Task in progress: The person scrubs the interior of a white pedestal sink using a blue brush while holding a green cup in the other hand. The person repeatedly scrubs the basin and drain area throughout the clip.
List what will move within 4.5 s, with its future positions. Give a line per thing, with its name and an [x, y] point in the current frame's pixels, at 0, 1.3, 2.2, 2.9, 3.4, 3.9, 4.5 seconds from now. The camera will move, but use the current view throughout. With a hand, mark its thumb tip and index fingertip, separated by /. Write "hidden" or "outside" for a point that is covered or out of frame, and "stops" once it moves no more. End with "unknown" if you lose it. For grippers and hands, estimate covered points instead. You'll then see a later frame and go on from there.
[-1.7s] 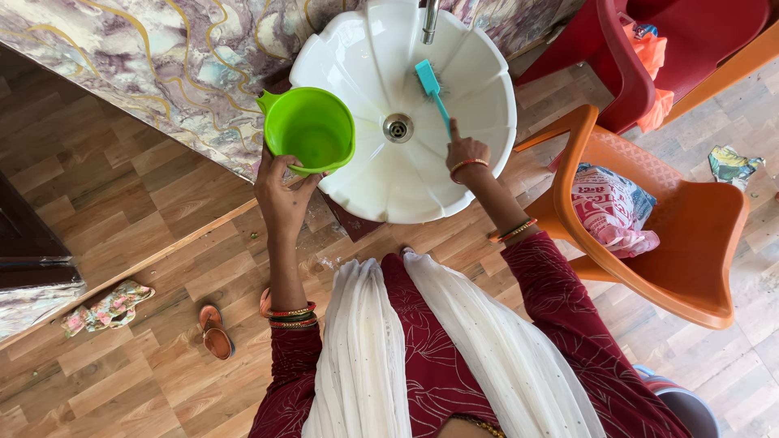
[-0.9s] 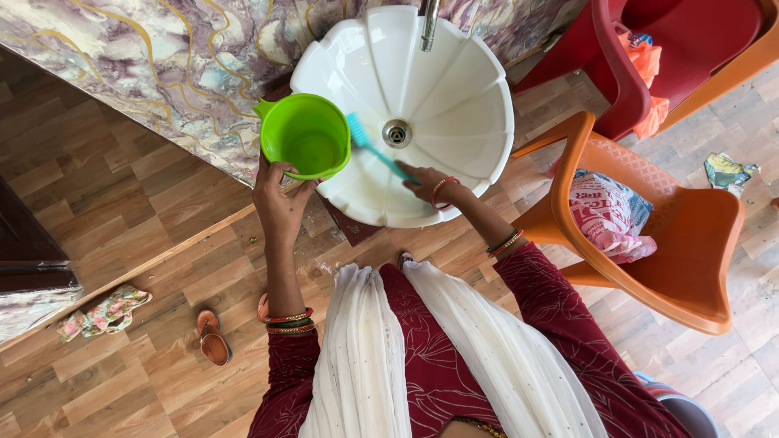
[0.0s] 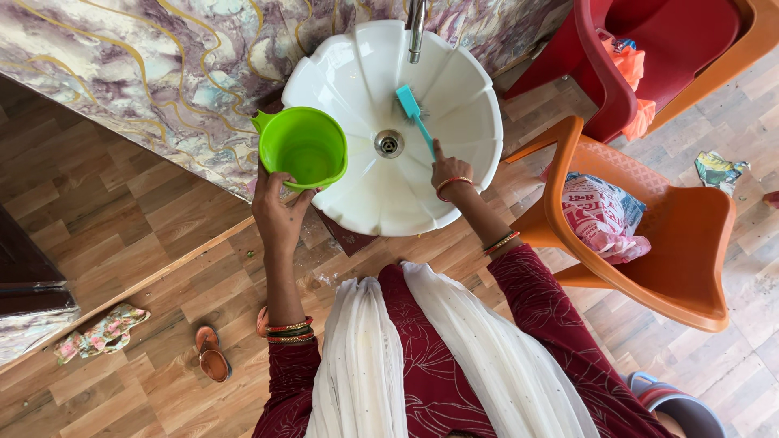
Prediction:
turquoise blue scrub brush: [417, 120] [406, 131] [413, 141] [449, 118] [435, 155] [415, 180] [403, 175]
right hand: [433, 166]/[436, 140] [424, 175]/[424, 149] [439, 177]/[435, 153] [463, 164]/[462, 139] [464, 185]/[459, 164] [451, 201]/[439, 183] [439, 198]/[428, 180]

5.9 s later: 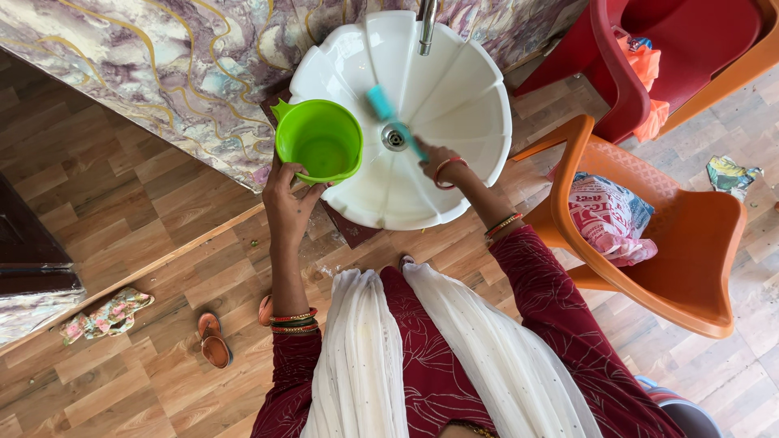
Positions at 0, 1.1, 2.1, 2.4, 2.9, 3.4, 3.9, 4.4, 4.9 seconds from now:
turquoise blue scrub brush: [394, 122] [375, 166] [426, 122] [389, 179] [396, 172] [443, 143] [476, 127] [468, 140] [410, 168]
right hand: [422, 164]/[415, 132] [411, 191]/[399, 167] [445, 168]/[445, 138] [432, 198]/[422, 177] [434, 197]/[425, 173] [469, 182]/[467, 158] [496, 176]/[493, 147] [497, 182]/[492, 152] [446, 200]/[438, 177]

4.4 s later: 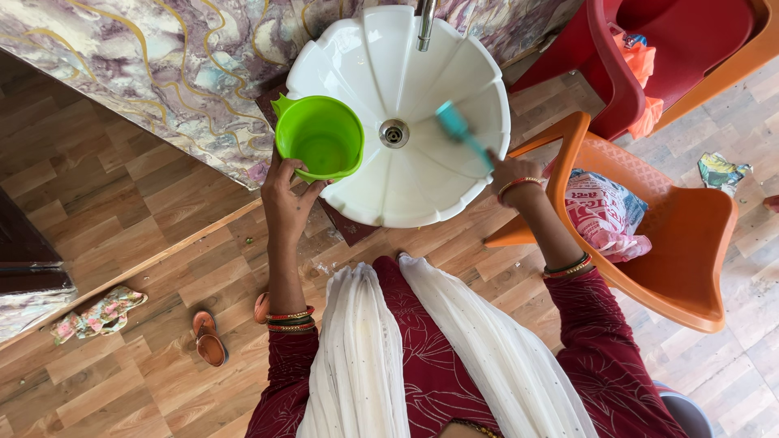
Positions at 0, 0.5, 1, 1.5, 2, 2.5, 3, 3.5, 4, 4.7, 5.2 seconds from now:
turquoise blue scrub brush: [466, 136] [409, 165] [372, 173] [384, 136] [423, 90] [408, 101] [378, 136] [371, 152] [418, 91] [414, 107] [443, 88]
right hand: [496, 179]/[491, 149] [445, 197]/[436, 174] [422, 199]/[407, 178] [413, 176]/[408, 148] [433, 147]/[440, 115] [432, 147]/[432, 118] [413, 170]/[402, 143] [397, 175]/[388, 149] [429, 145]/[433, 115] [430, 156]/[432, 124] [461, 151]/[460, 115]

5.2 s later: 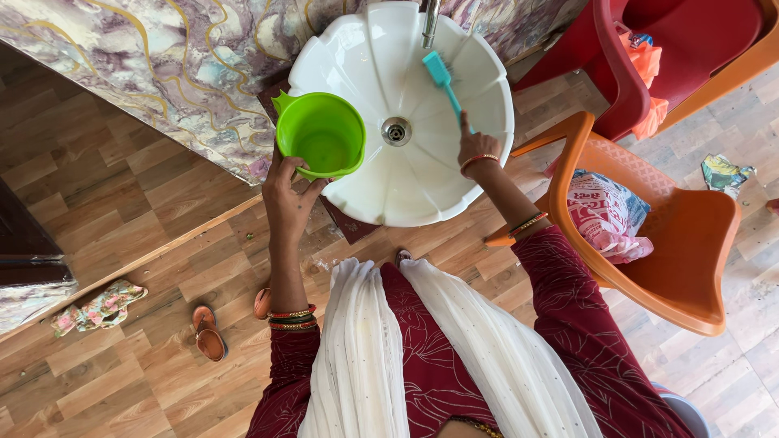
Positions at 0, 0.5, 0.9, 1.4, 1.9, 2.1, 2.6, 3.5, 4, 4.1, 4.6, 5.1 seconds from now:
turquoise blue scrub brush: [447, 86] [434, 116] [386, 170] [428, 138] [476, 112] [416, 169] [450, 141] [376, 152] [385, 127] [373, 150] [396, 110] [427, 82]
right hand: [464, 150]/[463, 114] [458, 161]/[456, 131] [431, 197]/[418, 173] [456, 175]/[448, 147] [491, 153]/[492, 130] [448, 193]/[439, 174] [474, 179]/[470, 155] [409, 179]/[401, 157] [410, 166]/[406, 138] [405, 179]/[397, 155] [413, 154]/[415, 125] [438, 136]/[444, 107]

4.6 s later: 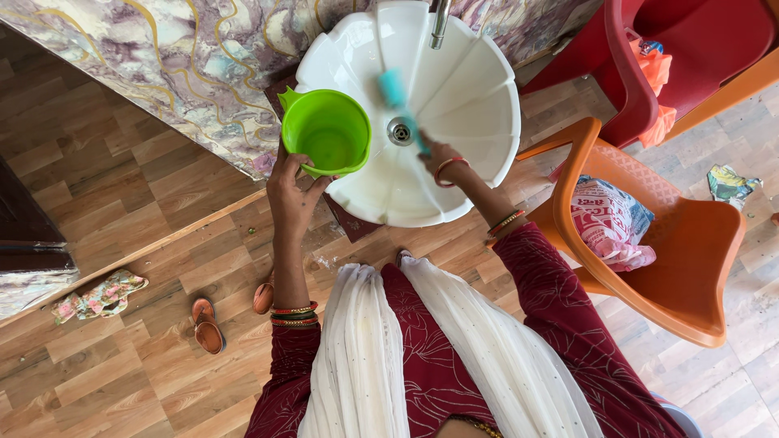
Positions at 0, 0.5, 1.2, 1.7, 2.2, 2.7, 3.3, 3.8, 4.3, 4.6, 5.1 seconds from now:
turquoise blue scrub brush: [403, 109] [435, 83] [425, 91] [424, 106] [394, 145] [395, 144] [411, 158] [470, 125] [483, 132] [422, 181] [412, 152]
right hand: [418, 155]/[421, 126] [444, 138]/[451, 108] [435, 144]/[441, 116] [445, 149]/[445, 122] [428, 179]/[421, 154] [425, 185]/[421, 159] [438, 191]/[432, 165] [488, 169]/[486, 141] [500, 177]/[497, 149] [465, 209]/[455, 187] [438, 186]/[432, 161]

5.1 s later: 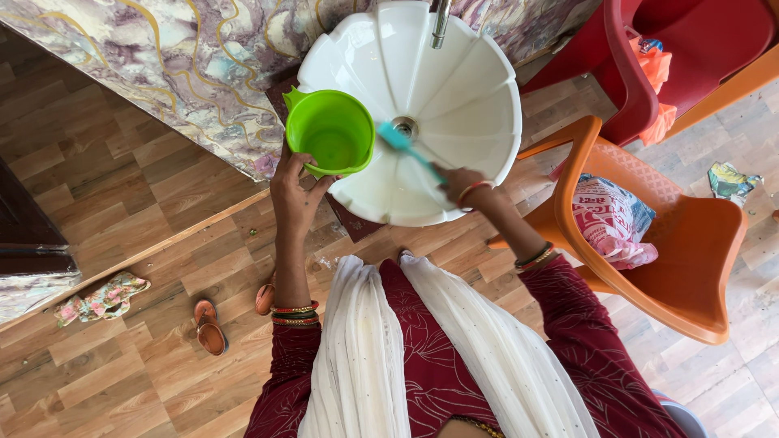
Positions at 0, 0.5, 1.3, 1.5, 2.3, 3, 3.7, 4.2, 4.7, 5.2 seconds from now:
turquoise blue scrub brush: [411, 151] [443, 93] [406, 99] [375, 128] [431, 96] [450, 94] [445, 115] [450, 137] [421, 175] [411, 184]
right hand: [439, 184]/[432, 159] [455, 144]/[459, 117] [422, 149]/[422, 119] [407, 160]/[400, 134] [444, 143]/[449, 115] [461, 146]/[469, 117] [465, 167]/[461, 135] [473, 176]/[470, 150] [456, 201]/[442, 175] [459, 210]/[446, 188]

